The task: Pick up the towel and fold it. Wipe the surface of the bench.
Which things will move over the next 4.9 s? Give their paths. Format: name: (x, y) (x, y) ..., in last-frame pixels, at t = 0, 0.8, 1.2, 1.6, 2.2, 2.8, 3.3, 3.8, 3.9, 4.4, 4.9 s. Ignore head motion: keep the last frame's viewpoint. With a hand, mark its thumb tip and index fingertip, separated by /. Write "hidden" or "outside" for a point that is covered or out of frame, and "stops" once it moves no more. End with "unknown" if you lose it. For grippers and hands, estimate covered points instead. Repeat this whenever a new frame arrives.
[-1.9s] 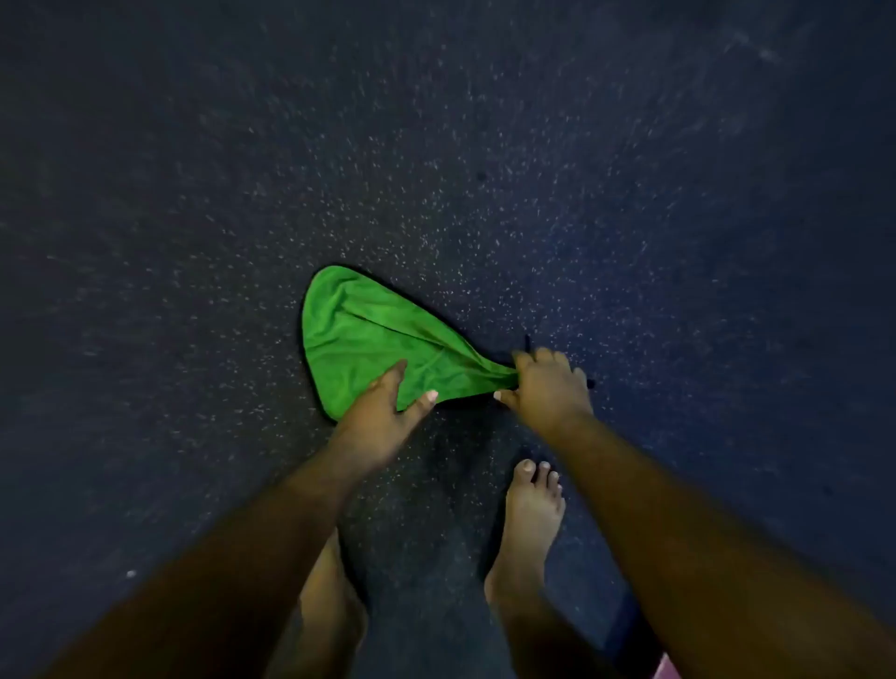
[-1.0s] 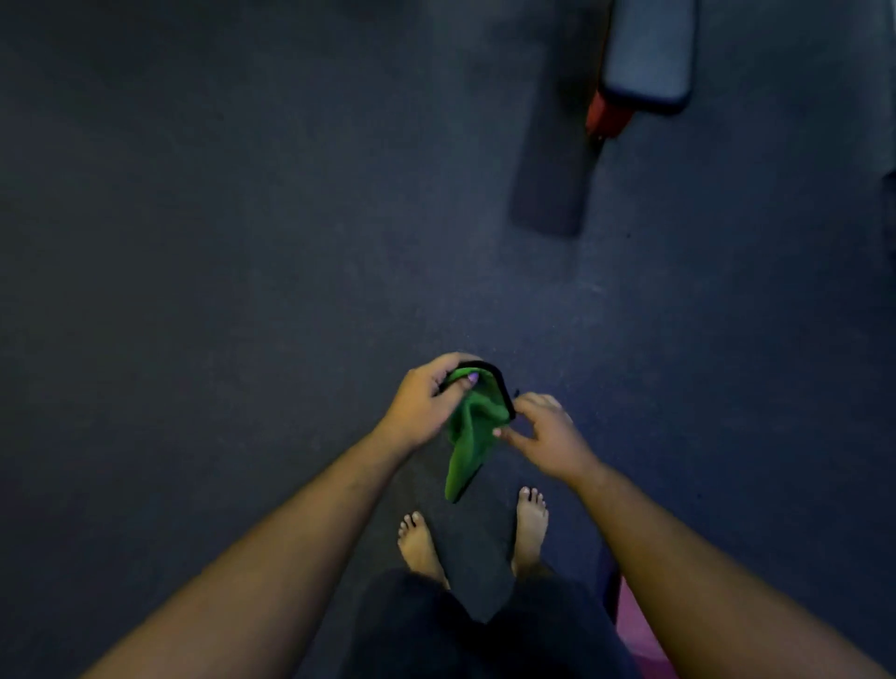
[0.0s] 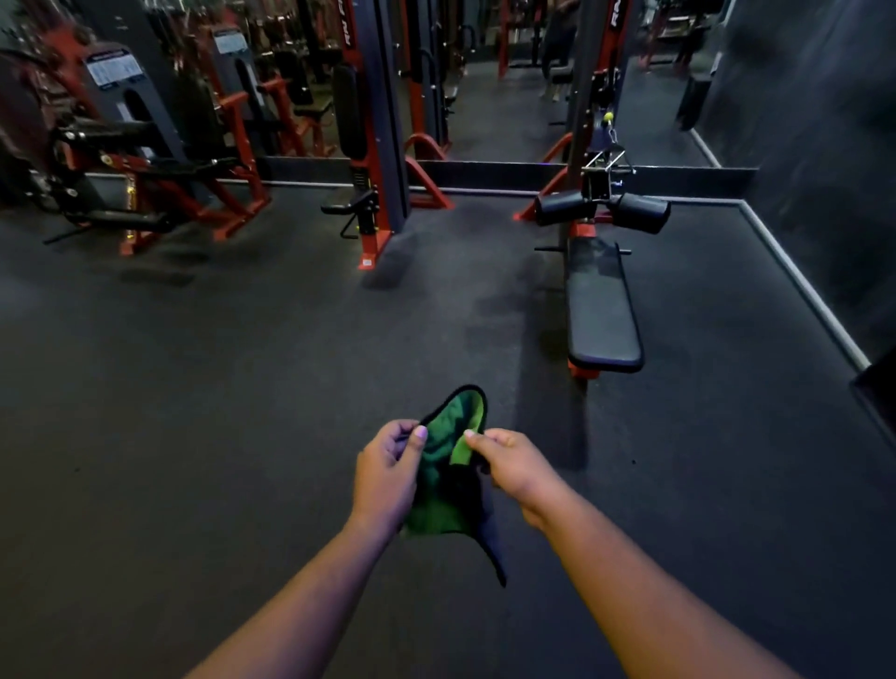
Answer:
green and dark gray towel: (448, 476) (428, 299) (481, 246) (515, 170) (531, 215) (600, 276) (615, 331) (616, 348) (620, 340) (622, 347) (624, 330)
left hand: (421, 432)/(425, 434) (445, 266)/(450, 261) (464, 208)/(460, 218) (505, 174)/(510, 182) (521, 209)/(528, 193) (600, 265)/(599, 266) (598, 315)/(607, 311) (593, 325)/(608, 323) stops
right hand: (464, 436)/(468, 456) (467, 276)/(476, 273) (501, 222)/(514, 224) (537, 128)/(557, 120) (548, 213)/(561, 216) (623, 266)/(630, 276) (599, 324)/(620, 324) (606, 340)/(623, 347) (615, 329)/(635, 337) (631, 338)/(647, 342) (625, 320)/(640, 318)

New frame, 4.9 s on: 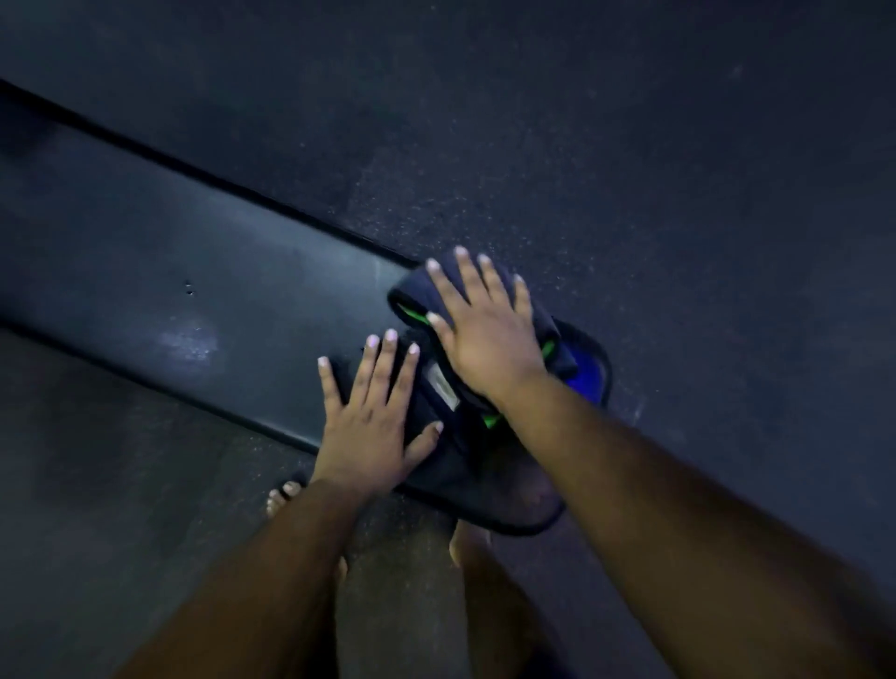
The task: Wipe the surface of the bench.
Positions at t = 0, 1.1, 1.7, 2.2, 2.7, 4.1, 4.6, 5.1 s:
green and dark gray towel: (479, 339) (476, 441) (500, 478) (446, 449) (486, 428) (368, 305) (275, 324) (204, 367)
left hand: (434, 422)/(407, 350) (401, 476)/(334, 440) (448, 532)/(374, 520) (459, 562)/(394, 580) (520, 507)/(462, 543) (433, 357)/(388, 414) (394, 342)/(360, 406) (360, 355)/(333, 423)
right hand: (437, 313)/(441, 262) (445, 457)/(418, 407) (493, 520)/(445, 484) (483, 500)/(433, 513) (528, 447)/(476, 473) (412, 300)/(364, 332) (316, 335)/(269, 371) (234, 377)/(188, 419)

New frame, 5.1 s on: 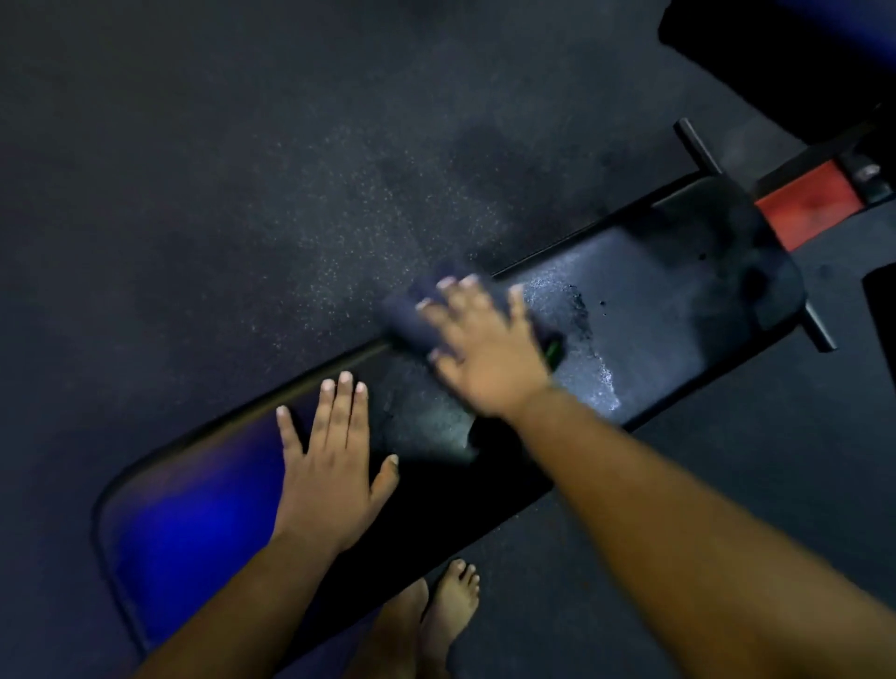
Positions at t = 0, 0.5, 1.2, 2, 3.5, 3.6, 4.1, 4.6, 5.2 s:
green and dark gray towel: (469, 336) (558, 292) (705, 323) (759, 269) (699, 199) (725, 208) (729, 219) (743, 234) (673, 264)
left hand: (388, 458)/(353, 392) (450, 402)/(427, 337) (585, 352)/(567, 291) (597, 340)/(585, 278) (599, 339)/(588, 277) (600, 339)/(587, 276) (598, 340)/(589, 274) (600, 339)/(590, 273) (602, 338)/(583, 270)
right hand: (446, 350)/(440, 297) (526, 307)/(533, 260) (666, 330)/(698, 298) (713, 248)/(749, 215) (668, 190)/(676, 168) (694, 196)/(711, 171) (701, 203)/(714, 178) (712, 205)/(738, 174) (634, 270)/(636, 224)

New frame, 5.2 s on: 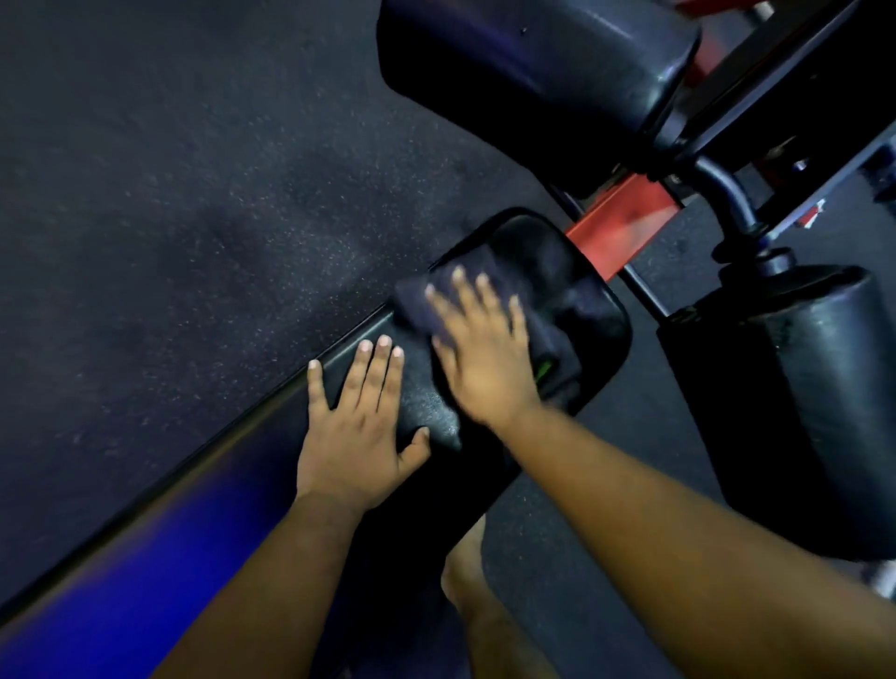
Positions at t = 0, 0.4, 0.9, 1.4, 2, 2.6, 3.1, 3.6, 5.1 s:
green and dark gray towel: (483, 329) (498, 302) (513, 355) (573, 359) (493, 411) (452, 359) (361, 486) (216, 508) outside
left hand: (421, 428)/(388, 353) (423, 427)/(392, 352) (419, 428)/(392, 352) (420, 428)/(391, 354) (422, 430)/(388, 356) (219, 598)/(183, 513) outside/(70, 600) outside outside
right hand: (444, 342)/(438, 290) (441, 292)/(458, 241) (467, 354)/(476, 302) (540, 359)/(567, 315) (468, 413)/(467, 354) (406, 341)/(432, 293) (326, 479)/(350, 419) (150, 505)/(188, 441) outside

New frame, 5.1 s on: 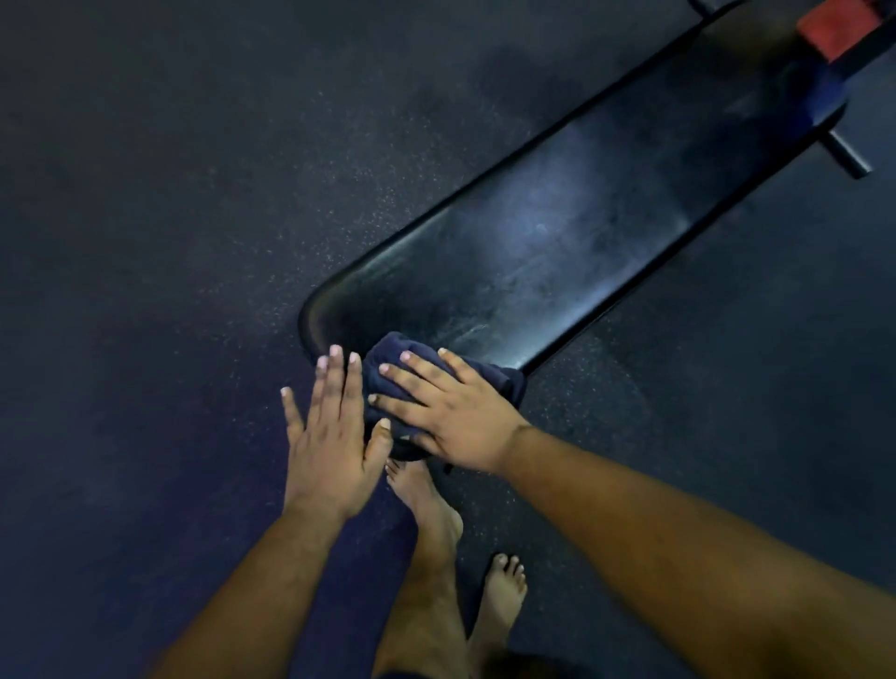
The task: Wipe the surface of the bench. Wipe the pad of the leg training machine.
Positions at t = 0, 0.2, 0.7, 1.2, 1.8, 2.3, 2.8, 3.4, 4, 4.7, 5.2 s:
green and dark gray towel: (434, 389) (487, 367) (634, 304) hidden hidden hidden hidden outside outside outside outside
left hand: (380, 422)/(349, 361) (427, 410)/(402, 346) (566, 314)/(515, 284) unknown
right hand: (413, 432)/(383, 394) (475, 401)/(445, 361) (618, 307)/(607, 254) unknown

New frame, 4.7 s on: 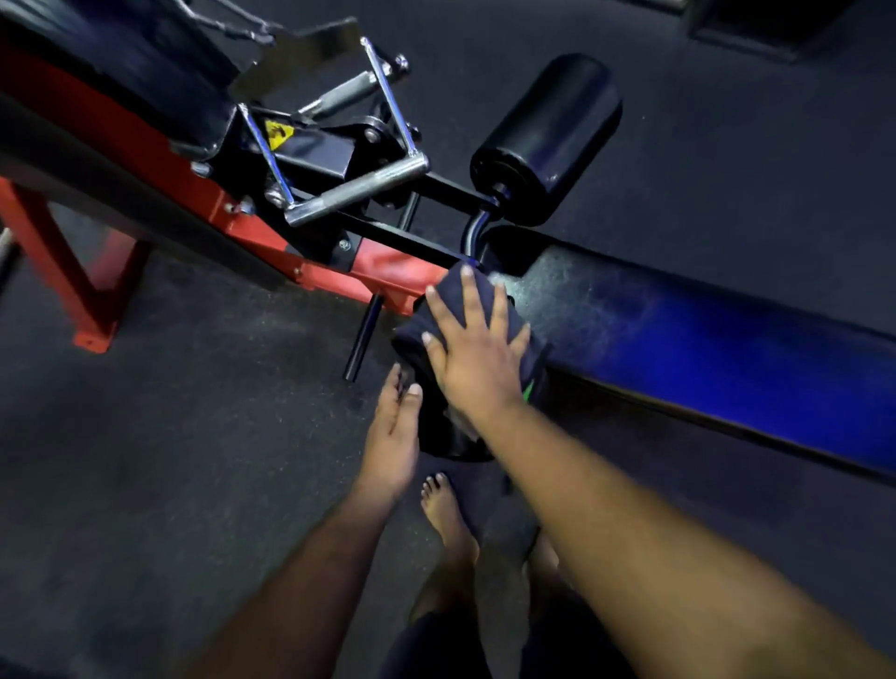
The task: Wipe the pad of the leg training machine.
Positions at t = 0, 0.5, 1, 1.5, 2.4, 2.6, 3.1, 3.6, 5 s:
green and dark gray towel: (469, 343) (470, 333) (492, 352) (473, 337) (483, 351) (496, 411) (496, 426) (495, 418) (581, 87)
left hand: (412, 392)/(397, 368) (423, 391)/(411, 370) (428, 398)/(422, 379) (436, 394)/(417, 375) (449, 376)/(419, 375) (469, 377)/(414, 361) (469, 375)/(419, 338) (464, 365)/(419, 322) (549, 194)/(486, 111)
right hand: (424, 339)/(430, 291) (436, 314)/(450, 268) (483, 300)/(507, 268) (427, 327)/(438, 276) (474, 302)/(500, 265) (485, 384)/(516, 341) (497, 397)/(523, 362) (493, 394)/(521, 355) (550, 72)/(560, 50)

